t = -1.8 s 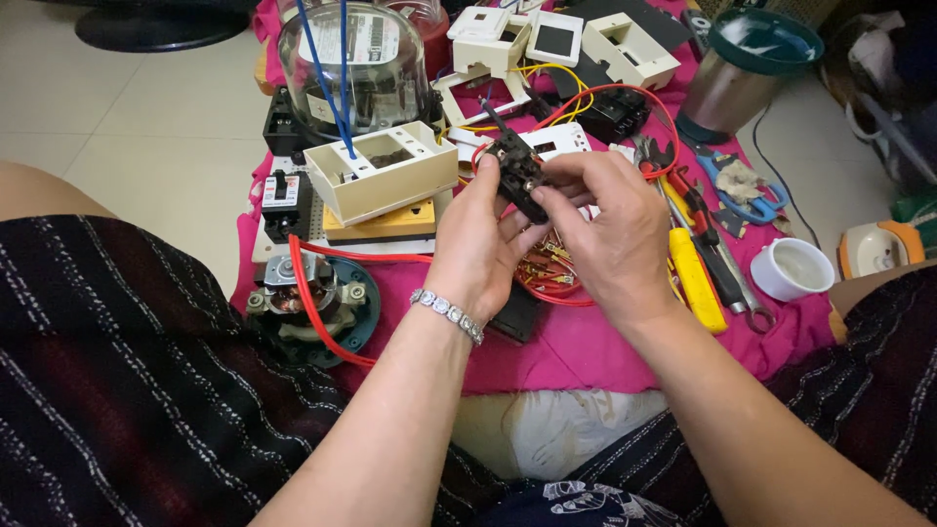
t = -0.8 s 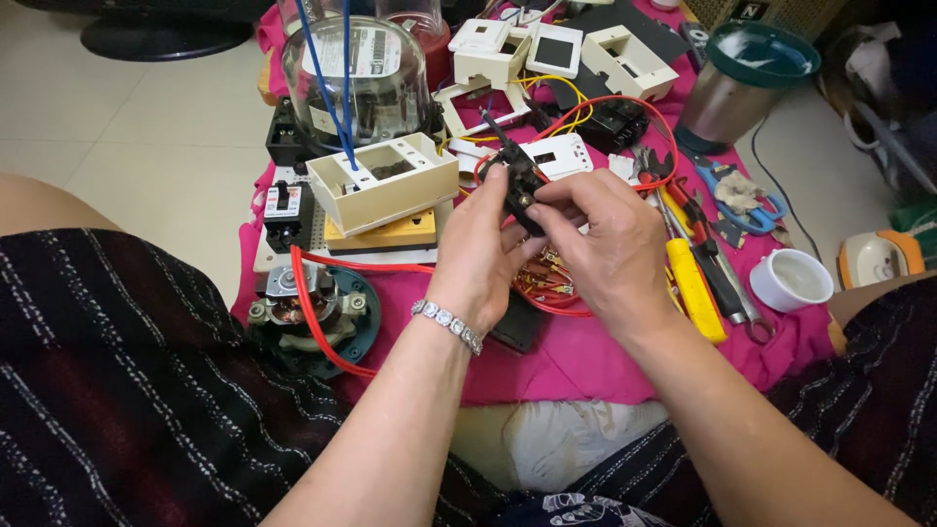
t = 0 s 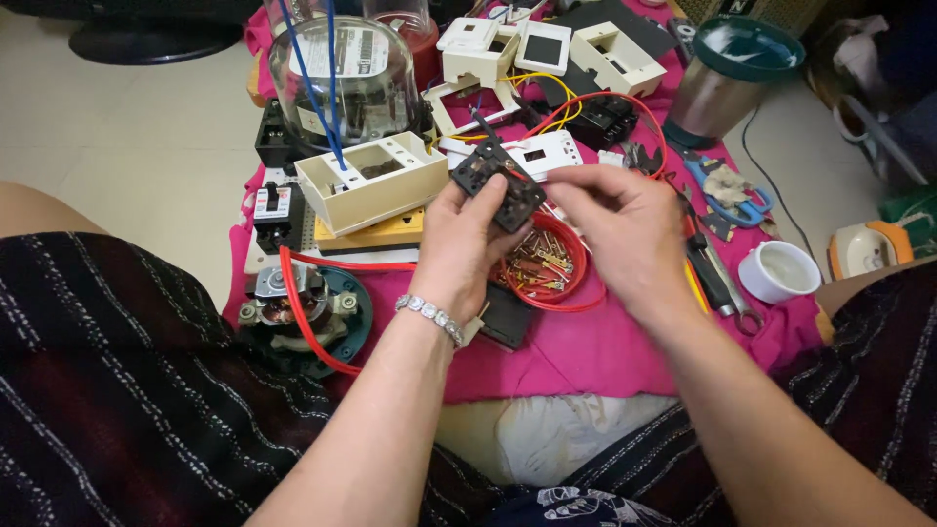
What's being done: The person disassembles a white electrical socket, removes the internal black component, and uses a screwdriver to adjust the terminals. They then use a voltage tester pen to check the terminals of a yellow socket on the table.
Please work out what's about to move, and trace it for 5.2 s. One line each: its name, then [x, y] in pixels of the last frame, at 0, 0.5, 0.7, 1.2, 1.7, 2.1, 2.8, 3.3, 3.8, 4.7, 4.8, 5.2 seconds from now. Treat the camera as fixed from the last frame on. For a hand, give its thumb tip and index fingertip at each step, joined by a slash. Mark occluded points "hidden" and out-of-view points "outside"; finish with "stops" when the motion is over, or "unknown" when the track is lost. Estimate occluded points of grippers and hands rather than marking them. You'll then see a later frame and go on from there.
black socket component: [496, 181] [489, 183] [491, 182] [498, 174] [501, 175] [499, 172] [504, 168] [506, 174] [496, 162] [512, 171] [514, 176] [516, 179]
long screwdriver with red handle: hidden [596, 263] [598, 259] [638, 265] [638, 268] [637, 265] [655, 300] [631, 250] [638, 242] [647, 263] [645, 267] [624, 267]
left hand: [498, 174]/[496, 175] [499, 181]/[486, 168] [501, 182]/[490, 168] [502, 189]/[507, 169] [507, 190]/[510, 165] [506, 190]/[509, 163] [506, 201]/[515, 172] [507, 205]/[515, 176] [499, 194]/[505, 171] [512, 204]/[517, 181] [513, 208]/[520, 188] [513, 211]/[522, 191]
right hand: [564, 195]/[554, 175] [623, 324]/[625, 280] [627, 313]/[622, 282] [704, 307]/[652, 281] [697, 312]/[649, 287] [697, 306]/[649, 284] [691, 298]/[681, 340] [696, 324]/[666, 260] [702, 272]/[674, 259] [679, 306]/[672, 296] [667, 308]/[665, 305] [652, 303]/[651, 300]

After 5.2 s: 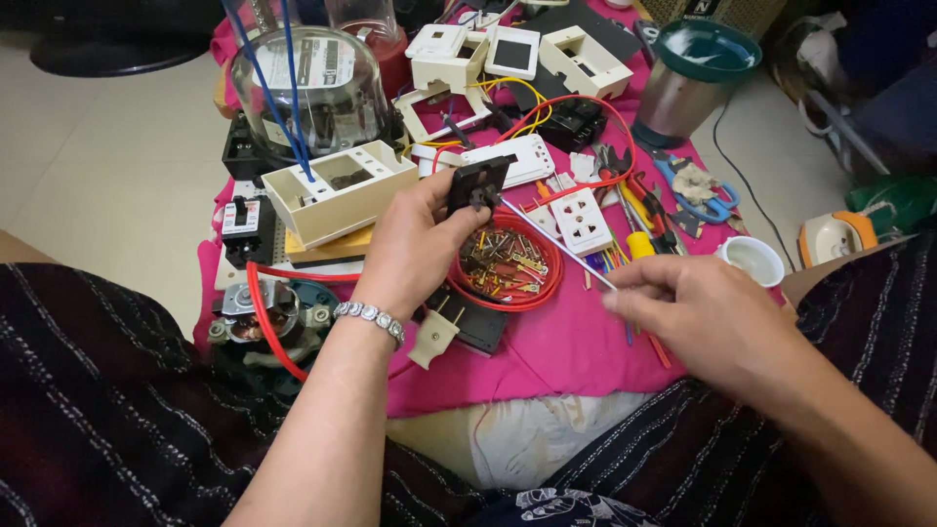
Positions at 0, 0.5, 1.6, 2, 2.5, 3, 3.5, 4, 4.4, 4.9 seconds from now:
black socket component: [477, 187] [446, 183] [456, 201] [458, 202] [458, 203] [458, 201] [463, 198] [467, 194] stops
long screwdriver with red handle: [589, 269] [629, 293] [578, 278] stops
orange voltage tester pen: [545, 190] [545, 190] [545, 190] [545, 190] [545, 190] [545, 190] [582, 229] [563, 241] [546, 265] [552, 265]
white double socket: [581, 221] [581, 221] [581, 221] [568, 211] [599, 221] hidden hidden hidden [617, 214] [617, 214]
left hand: [475, 220]/[484, 200] [453, 201]/[454, 178] [456, 189]/[454, 191] [460, 189]/[457, 190] [459, 190]/[457, 191] [463, 193]/[461, 192] [467, 192]/[464, 188] [472, 191]/[467, 184] [477, 196]/[470, 181] [474, 206]/[476, 180]
right hand: [615, 305]/[615, 301] [608, 283]/[623, 290] [614, 260]/[612, 252] [580, 221]/[604, 225] [617, 195]/[615, 186] [547, 206]/[574, 208] [585, 236]/[581, 218] [552, 211]/[537, 179] [527, 218]/[514, 184] [531, 218]/[499, 185]

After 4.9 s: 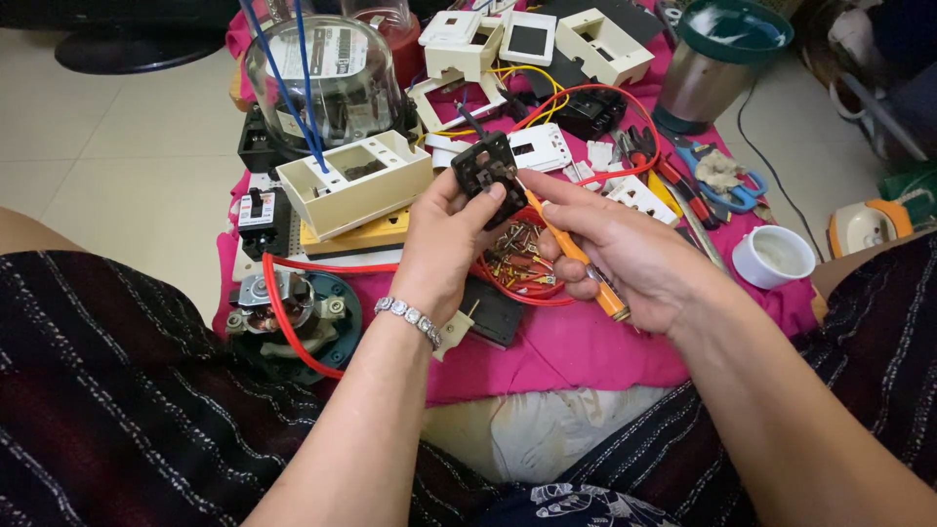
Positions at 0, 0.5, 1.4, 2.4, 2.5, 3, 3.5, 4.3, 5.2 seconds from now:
black socket component: [489, 179] [489, 170] [489, 180] [499, 182] [496, 180] [494, 177] [495, 174] [504, 185] [526, 200]
orange voltage tester pen: [574, 252] [579, 247] [564, 244] [579, 232] [585, 237] [577, 240] [582, 248] [593, 165] [596, 165]
thin looped red wire: [622, 173] [622, 173] [622, 173] [622, 173] [622, 173] [622, 173] [622, 173] [622, 173] [595, 292]
left hand: [494, 194]/[496, 168] [495, 200]/[500, 168] [498, 188]/[500, 174] [493, 182]/[504, 175] [490, 181]/[500, 172] [499, 189]/[503, 164] [500, 201]/[505, 166] [505, 190]/[509, 180] [524, 205]/[534, 188]
right hand: [553, 205]/[520, 173] [555, 204]/[521, 173] [547, 206]/[517, 169] [563, 192]/[530, 158] [565, 194]/[533, 160] [556, 200]/[525, 160] [556, 207]/[528, 168] [576, 175]/[556, 173] [572, 185]/[573, 179]

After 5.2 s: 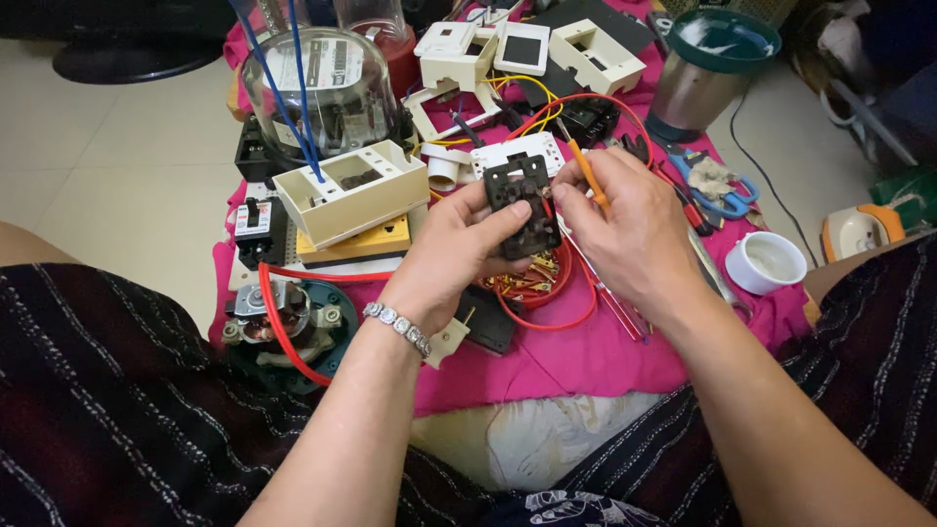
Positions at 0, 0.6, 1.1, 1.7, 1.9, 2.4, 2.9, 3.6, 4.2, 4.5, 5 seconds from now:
black socket component: [521, 206] [518, 214] [515, 212] [519, 214] [515, 209] [505, 212] [497, 208] [487, 194] [458, 203] [473, 211] [494, 209]
orange voltage tester pen: [589, 174] [578, 173] [567, 179] [568, 185] [576, 182] [565, 189] [578, 175] [543, 236] [661, 233] [693, 224] [711, 186]
thin looped red wire: [589, 300] [592, 304] [578, 316] [576, 324] [574, 325] [573, 328] [573, 305] [592, 192] [619, 184] [663, 172] [630, 171]
left hand: [520, 212]/[529, 194] [516, 220]/[527, 206] [515, 217]/[526, 202] [512, 202]/[511, 206] [510, 196]/[507, 201] [520, 187]/[494, 168] [506, 175]/[486, 169] [460, 148]/[472, 162] [447, 179]/[435, 168] [468, 202]/[440, 183] [493, 187]/[468, 183]
right hand: [566, 192]/[568, 186] [563, 197]/[565, 190] [556, 200]/[560, 191] [550, 196]/[551, 197] [552, 193]/[547, 200] [535, 201]/[537, 202] [549, 189]/[545, 188] [505, 247]/[502, 231] [666, 157]/[654, 150] [705, 151]/[689, 141] [685, 161]/[726, 151]

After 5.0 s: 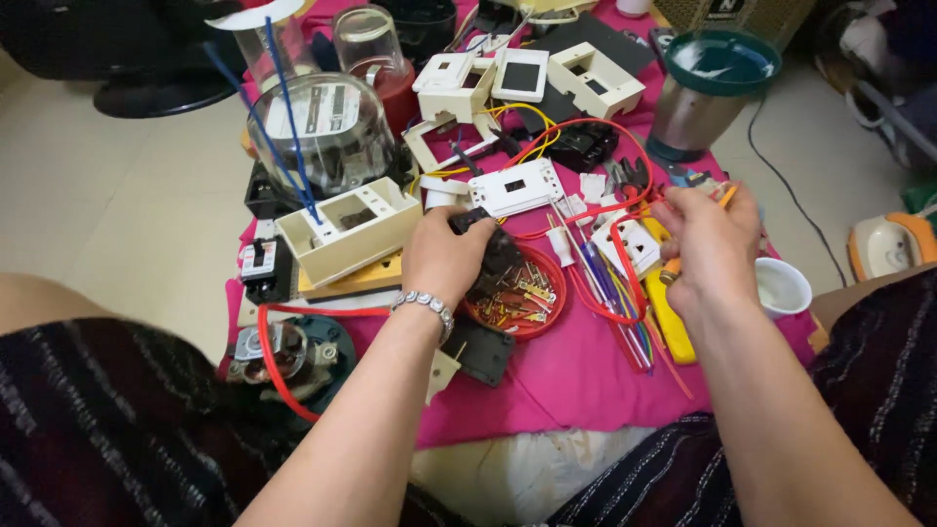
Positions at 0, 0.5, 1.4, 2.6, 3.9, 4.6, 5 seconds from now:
long screwdriver with red handle: [597, 297] [597, 297] [597, 297] [597, 297] [681, 53] [332, 149] [328, 154]
orange voltage tester pen: [700, 230] [645, 137] [536, 205] [589, 282] [570, 315] hidden hidden
cream socket box with blue wires: [348, 230] [348, 230] [464, 156] [512, 172] stops
thin looped red wire: [618, 212] [558, 235] stops
left hand: [486, 224]/[462, 218] [483, 235]/[453, 200] [361, 160]/[365, 151] [471, 278]/[475, 270] [512, 251]/[498, 211] [360, 242]/[369, 233] [363, 245]/[371, 246]
right hand: [680, 193]/[725, 178] [627, 173]/[627, 155] [527, 146]/[542, 164] [577, 265]/[605, 257] [670, 52]/[649, 75] [339, 201]/[336, 196] [342, 207]/[340, 202]

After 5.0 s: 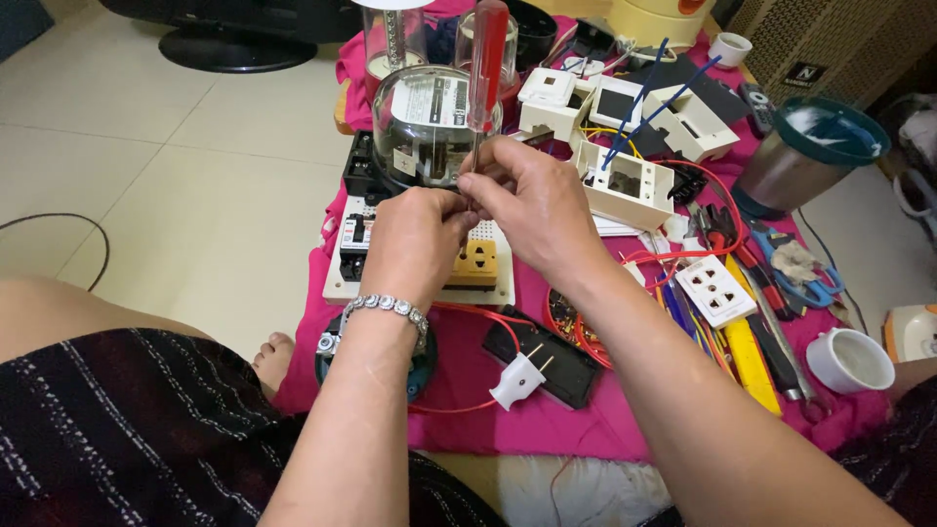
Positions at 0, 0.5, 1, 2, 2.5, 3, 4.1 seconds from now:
long screwdriver with red handle: [482, 124] [477, 117] [453, 158] [440, 77] [434, 105] [442, 96] [458, 116]
left hand: [468, 221]/[472, 224] [467, 223]/[463, 214] [463, 224]/[456, 224] [464, 221]/[451, 230] [455, 186]/[451, 196] [469, 190]/[446, 204] [470, 207]/[458, 212]
right hand: [469, 180]/[466, 174] [452, 123]/[456, 87] outside/[448, 73] [371, 31]/[406, 52] [424, 10]/outside [402, 97]/[420, 15] [432, 130]/[426, 48]

